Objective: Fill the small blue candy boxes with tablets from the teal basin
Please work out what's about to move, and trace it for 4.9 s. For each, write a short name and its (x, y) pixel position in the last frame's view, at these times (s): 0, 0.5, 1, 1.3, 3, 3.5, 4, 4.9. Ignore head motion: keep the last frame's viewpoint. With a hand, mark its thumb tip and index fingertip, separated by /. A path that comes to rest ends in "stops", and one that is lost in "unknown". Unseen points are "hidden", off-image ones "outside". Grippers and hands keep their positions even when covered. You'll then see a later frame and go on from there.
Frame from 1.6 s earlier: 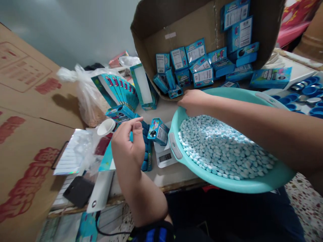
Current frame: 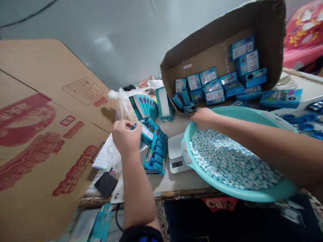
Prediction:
small blue candy box: hidden hidden hidden hidden (210, 92) (187, 114) (201, 121) (201, 121)
black open cardboard carton: (222, 62) (222, 60) (221, 61) (221, 61) (208, 72) (206, 67) (203, 76) (203, 76)
left hand: (136, 124)/(133, 129) (138, 123)/(134, 132) (157, 140)/(150, 145) (159, 141)/(155, 139) (195, 125)/(190, 117) (195, 117)/(190, 112) (204, 127)/(201, 117) (204, 128)/(200, 117)
right hand: (200, 125)/(196, 123) (200, 126)/(196, 123) (199, 126)/(196, 123) (199, 125)/(195, 123) (208, 85)/(208, 90) (201, 104)/(202, 114) (210, 148)/(213, 135) (215, 165)/(211, 144)

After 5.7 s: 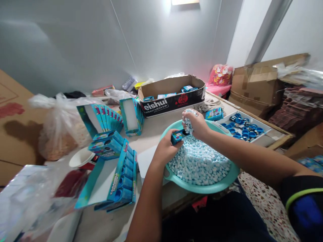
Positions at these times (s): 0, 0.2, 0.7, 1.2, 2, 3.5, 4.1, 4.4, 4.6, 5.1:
left hand: (182, 142)/(180, 132) (183, 142)/(181, 131) (185, 142)/(183, 131) (184, 141)/(181, 131) (181, 137)/(176, 128) stops
right hand: (183, 114)/(186, 115) (184, 113)/(186, 115) (184, 115)/(186, 118) (186, 114)/(184, 118) (183, 114)/(177, 121) (180, 128)/(177, 129) (181, 129)/(177, 129) (182, 130)/(177, 128) (182, 129)/(177, 125) (183, 130)/(178, 124)

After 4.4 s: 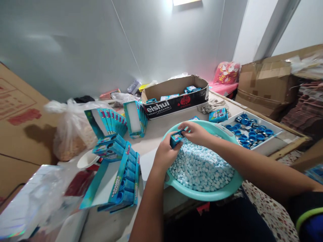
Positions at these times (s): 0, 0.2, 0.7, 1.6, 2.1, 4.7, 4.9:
right hand: (183, 133)/(178, 131) (183, 132)/(178, 128) (184, 133)/(178, 127) (181, 170)/(179, 152) unknown

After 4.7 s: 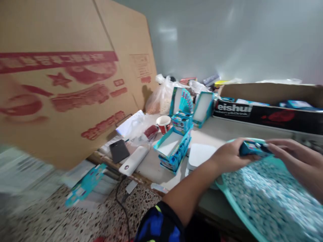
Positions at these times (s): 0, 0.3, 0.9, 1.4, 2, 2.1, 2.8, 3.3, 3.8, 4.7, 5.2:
small blue candy box: (254, 149) (251, 144) (256, 142) (255, 143) (249, 136) (249, 137) (258, 147) (260, 149) (255, 144) (246, 128) (212, 141)
handful of pale blue tablets: hidden hidden hidden hidden hidden hidden (299, 148) (284, 147) hidden hidden hidden
left hand: (263, 161)/(253, 142) (259, 153)/(255, 139) (258, 148)/(253, 136) (258, 148)/(252, 136) (251, 137)/(242, 128) (251, 138)/(243, 129) (261, 155)/(258, 142) (266, 161)/(263, 145) (260, 151)/(256, 137) (245, 133)/(235, 121) (209, 136)/(207, 132)

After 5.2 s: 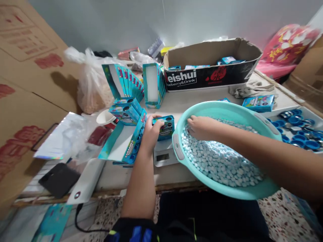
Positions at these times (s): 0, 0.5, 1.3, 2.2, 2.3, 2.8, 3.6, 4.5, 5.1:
small blue candy box: (164, 127) (164, 130) (164, 130) (189, 104) (189, 106) (191, 107) (201, 115) stops
handful of pale blue tablets: hidden hidden (198, 138) (192, 146) (192, 143) (212, 112) (214, 90) (207, 93) hidden
left hand: (162, 121)/(160, 117) (152, 112)/(154, 116) (156, 115)/(152, 114) (194, 103)/(183, 99) (193, 105)/(184, 102) (198, 112)/(189, 103) (203, 122)/(200, 110) (204, 121)/(200, 109) (203, 121)/(198, 107)
right hand: (188, 131)/(188, 129) (189, 154)/(183, 132) (198, 145)/(194, 143) (197, 160)/(188, 145) (199, 155)/(193, 145) (206, 123)/(204, 123) (208, 72)/(208, 81) (210, 75)/(211, 84) (203, 82)/(202, 95)

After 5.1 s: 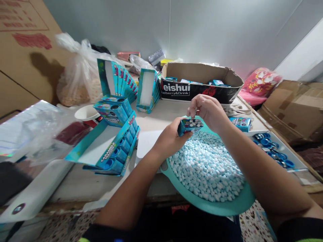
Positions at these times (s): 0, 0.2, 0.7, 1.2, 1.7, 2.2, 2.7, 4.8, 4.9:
small blue candy box: (190, 126) (190, 125) (189, 125) (189, 124) (184, 124) (183, 125) (186, 124) (154, 139) (154, 139)
left hand: (192, 133)/(189, 119) (191, 132)/(189, 120) (191, 131)/(188, 121) (191, 130)/(187, 119) (190, 129)/(186, 120) (190, 128)/(185, 119) (189, 127)/(184, 119) (156, 126)/(149, 113) (154, 122)/(149, 112)
right hand: (197, 97)/(194, 109) (197, 98)/(193, 111) (193, 101)/(189, 114) (194, 94)/(187, 113) (180, 115)/(183, 119) (186, 118)/(185, 118) (195, 111)/(191, 114) (182, 146)/(182, 144) (183, 146)/(184, 146)

